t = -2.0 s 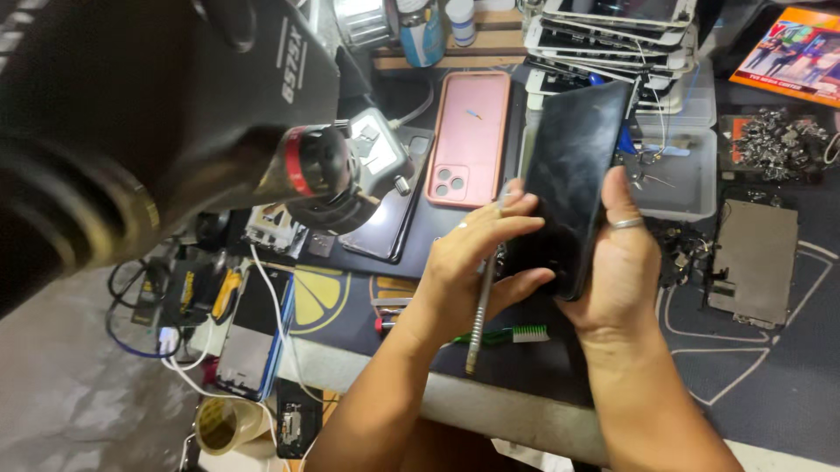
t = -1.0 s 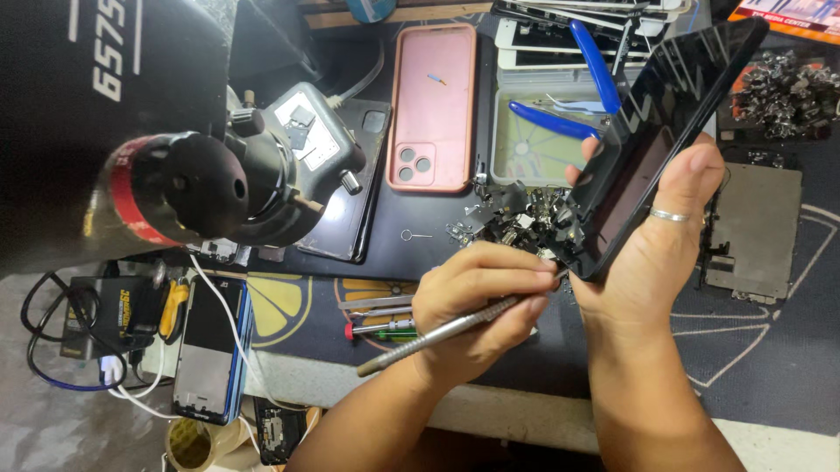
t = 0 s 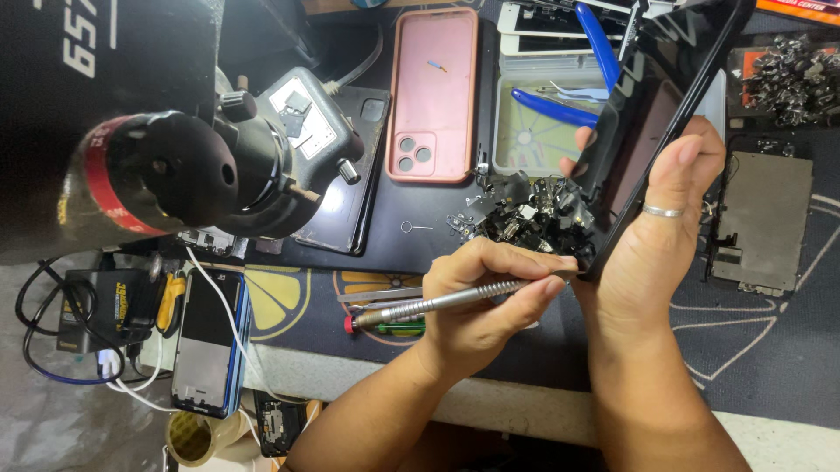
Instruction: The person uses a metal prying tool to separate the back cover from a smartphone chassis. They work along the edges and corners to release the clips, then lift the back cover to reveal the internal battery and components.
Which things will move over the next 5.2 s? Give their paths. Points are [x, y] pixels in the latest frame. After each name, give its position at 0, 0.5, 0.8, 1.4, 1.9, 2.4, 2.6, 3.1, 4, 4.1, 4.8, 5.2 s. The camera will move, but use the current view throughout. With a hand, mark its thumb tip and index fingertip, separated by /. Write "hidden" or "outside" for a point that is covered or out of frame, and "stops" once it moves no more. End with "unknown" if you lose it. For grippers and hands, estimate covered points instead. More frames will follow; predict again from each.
black smartphone: [656, 125] [651, 125] [653, 127] [627, 143] [609, 148] [615, 151] [617, 148] [614, 151] [625, 148] [626, 146] [610, 143] [631, 152]
metal prying tool: [463, 296] [463, 294] [463, 297] [470, 304] [470, 293] [470, 295] [469, 302] [458, 272] [520, 376] [520, 375] [490, 349] [498, 364]
left hand: [553, 283]/[537, 275] [548, 282]/[533, 275] [555, 284]/[537, 275] [556, 272]/[534, 260] [555, 252]/[533, 245] [551, 254]/[532, 244] [552, 255]/[532, 245] [542, 247]/[529, 240] [570, 267]/[556, 266] [570, 268]/[555, 266] [555, 266]/[537, 264] [547, 258]/[530, 263]
right hand: [696, 156]/[661, 134] [691, 157]/[657, 130] [691, 158]/[660, 136] [679, 166]/[643, 145] [657, 173]/[630, 142] [647, 171]/[630, 148] [643, 173]/[625, 157] [634, 180]/[637, 155] [605, 184]/[639, 161] [602, 184]/[637, 163] [598, 180]/[627, 153] [612, 201]/[652, 167]

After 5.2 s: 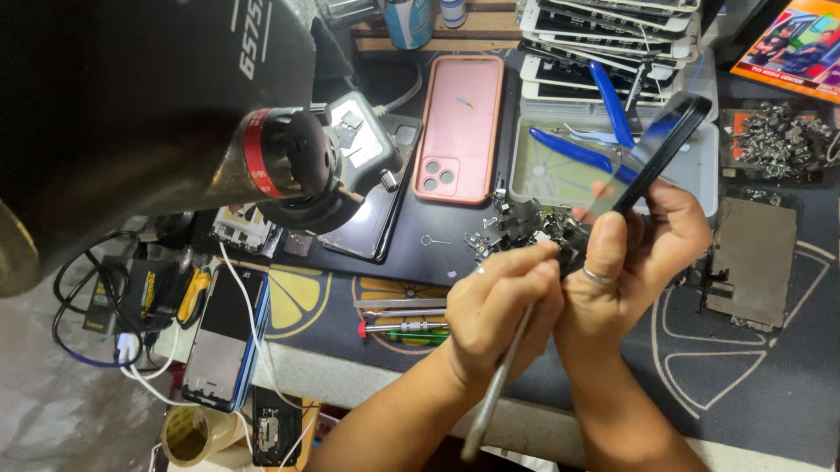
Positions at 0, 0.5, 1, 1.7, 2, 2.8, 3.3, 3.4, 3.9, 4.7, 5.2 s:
black smartphone: [633, 184] [626, 160] [628, 177] [593, 219] [583, 224] [578, 223] [581, 211] [584, 209] [580, 213] [580, 209] [602, 203]
metal prying tool: [508, 361] [459, 309] [502, 328] [457, 276] [447, 247] [463, 259] [485, 288] [494, 292] [462, 283] [472, 297] [518, 323]
left hand: [557, 269]/[542, 271] [517, 250]/[512, 236] [546, 273]/[547, 265] [513, 222]/[507, 181] [504, 199]/[497, 171] [524, 203]/[519, 181] [525, 206]/[514, 188] [524, 208]/[513, 189] [518, 212]/[506, 192] [527, 217]/[515, 199] [539, 230]/[538, 215]
right hand: [615, 223]/[650, 199] [682, 170]/[666, 113] [644, 181]/[653, 138] [587, 193]/[621, 149] [565, 202]/[604, 151] [545, 211]/[619, 145] [528, 214]/[648, 145] [527, 211]/[653, 151] [520, 215]/[653, 155] [526, 220]/[645, 156] [568, 205]/[672, 171]

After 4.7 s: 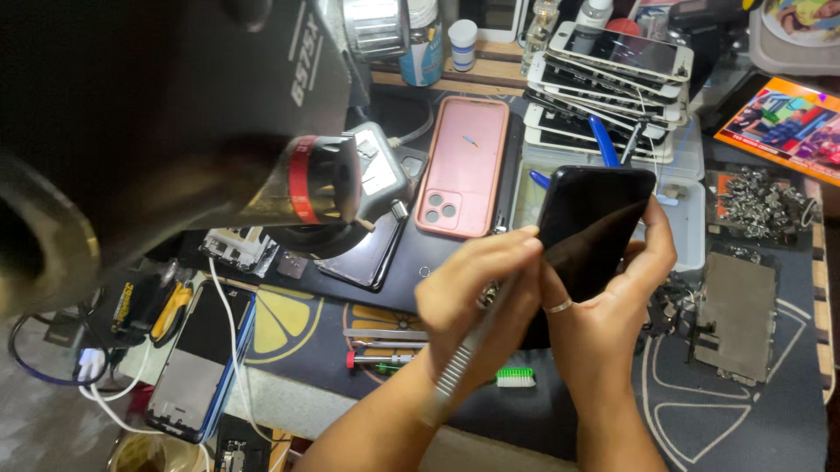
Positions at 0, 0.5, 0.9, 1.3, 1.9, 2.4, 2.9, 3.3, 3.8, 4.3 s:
black smartphone: [583, 253] [602, 248] [626, 246] [641, 244] [654, 243] [687, 262] [686, 254] [643, 236] [646, 234] [653, 241]
metal prying tool: [479, 334] [525, 364] [539, 383] [550, 389] [549, 389] [540, 386] [519, 390] [508, 385] [504, 357] [525, 380]
left hand: [537, 258]/[529, 240] [548, 272]/[550, 257] [569, 299]/[572, 278] [587, 313]/[586, 293] [586, 322]/[593, 299] [580, 317]/[579, 300] [582, 312]/[579, 306] [559, 301]/[558, 301] [562, 295]/[564, 285] [573, 320]/[589, 298]
right hand: [530, 260]/[645, 207] [569, 248]/[668, 224] [614, 242]/[707, 225] [641, 243]/[704, 221] [627, 256]/[726, 222] [620, 264]/[769, 263] [606, 267]/[758, 249] [578, 264]/[667, 218] [591, 262]/[722, 211] [602, 274]/[748, 218]

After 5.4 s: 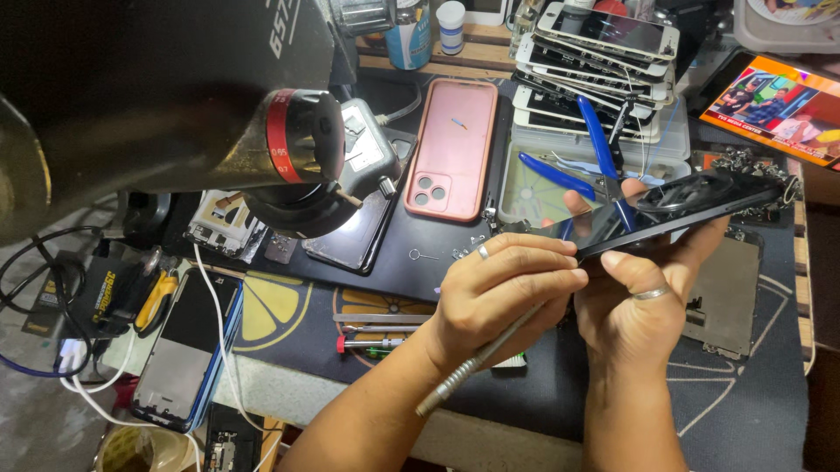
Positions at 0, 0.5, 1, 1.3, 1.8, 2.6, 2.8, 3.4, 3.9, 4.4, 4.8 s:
black smartphone: [659, 218] [665, 218] [662, 231] [668, 226] [679, 221] [678, 219] [679, 215] [674, 218] [682, 234] stops
metal prying tool: [499, 341] [512, 360] [534, 360] [515, 362] [517, 364] [495, 356] [503, 364] [520, 372] [543, 368] [535, 371] [506, 375]
left hand: [568, 278]/[577, 270] [568, 305]/[583, 290] [570, 295]/[587, 297] [576, 293]/[584, 285] [574, 308]/[586, 297] [568, 300]/[577, 292] [570, 306]/[579, 298] [559, 318]/[580, 309] [573, 313]/[591, 313] [565, 312]/[587, 312] [575, 318]/[586, 305]
right hand: [615, 260]/[710, 185] [607, 266]/[720, 185] [620, 261]/[721, 197] [620, 271]/[726, 192] [609, 276]/[735, 196] [625, 269]/[721, 194] [620, 271]/[714, 192] [618, 275]/[693, 203] [630, 279]/[727, 202] [621, 278]/[711, 215] [635, 278]/[720, 206]

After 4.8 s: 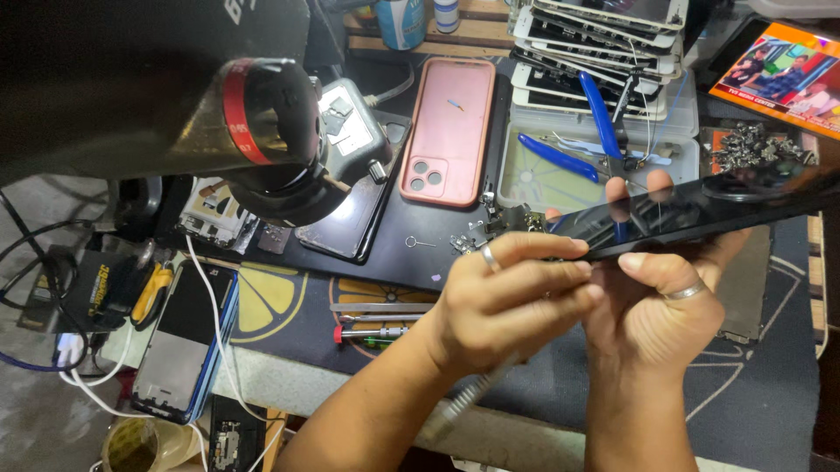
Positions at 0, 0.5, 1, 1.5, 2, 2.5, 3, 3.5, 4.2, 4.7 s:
metal prying tool: [505, 364] [536, 361] [523, 364] [512, 359] [534, 363] [499, 356] [526, 370] [520, 369] [514, 364] [554, 362]
left hand: [577, 305]/[589, 291] [571, 300]/[573, 318] [578, 305]/[584, 299] [579, 304]/[580, 297] [589, 297]/[586, 303] [582, 298]/[577, 297] [586, 305]/[565, 326] [581, 311]/[600, 304] [577, 314]/[579, 301] [589, 299]/[597, 305]
right hand: [641, 262]/[733, 183] [640, 264]/[736, 189] [646, 264]/[745, 195] [613, 268]/[728, 188] [625, 273]/[734, 203] [622, 268]/[727, 173] [649, 282]/[693, 187] [640, 282]/[737, 199] [633, 275]/[768, 212] [639, 270]/[743, 203]

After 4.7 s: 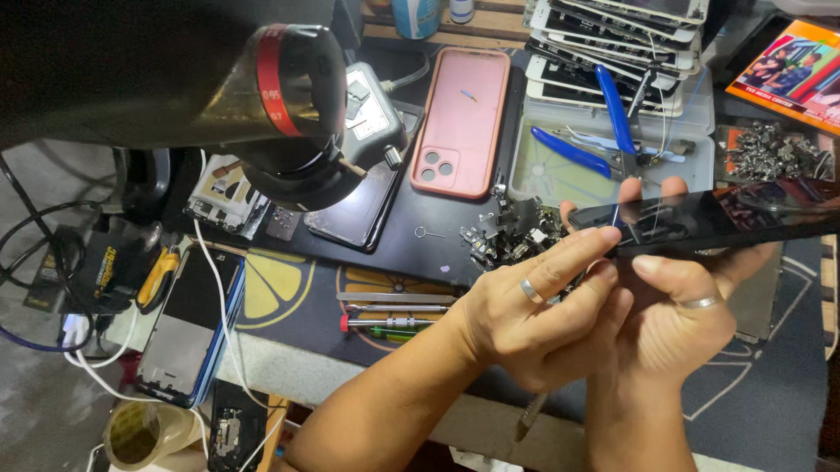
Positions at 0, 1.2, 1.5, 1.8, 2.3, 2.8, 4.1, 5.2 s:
black smartphone: [709, 216] [690, 200] [686, 201] [677, 202] [662, 202] [650, 197] [633, 199] [645, 202]
metal prying tool: [564, 354] [536, 361] [544, 359] [543, 357] [502, 349] [524, 363] [496, 350] [528, 341]
left hand: [602, 292]/[610, 298] [598, 300]/[608, 303] [583, 312]/[610, 307] [587, 304]/[608, 304] [594, 295]/[596, 294] [590, 319]/[600, 313] [571, 300]/[587, 286] [566, 273]/[533, 315]
right hand: [652, 264]/[761, 200] [684, 270]/[676, 173] [691, 268]/[671, 177] [685, 268]/[649, 180] [674, 271]/[642, 175] [665, 288]/[614, 171] [680, 262]/[628, 175] [701, 276]/[651, 167]

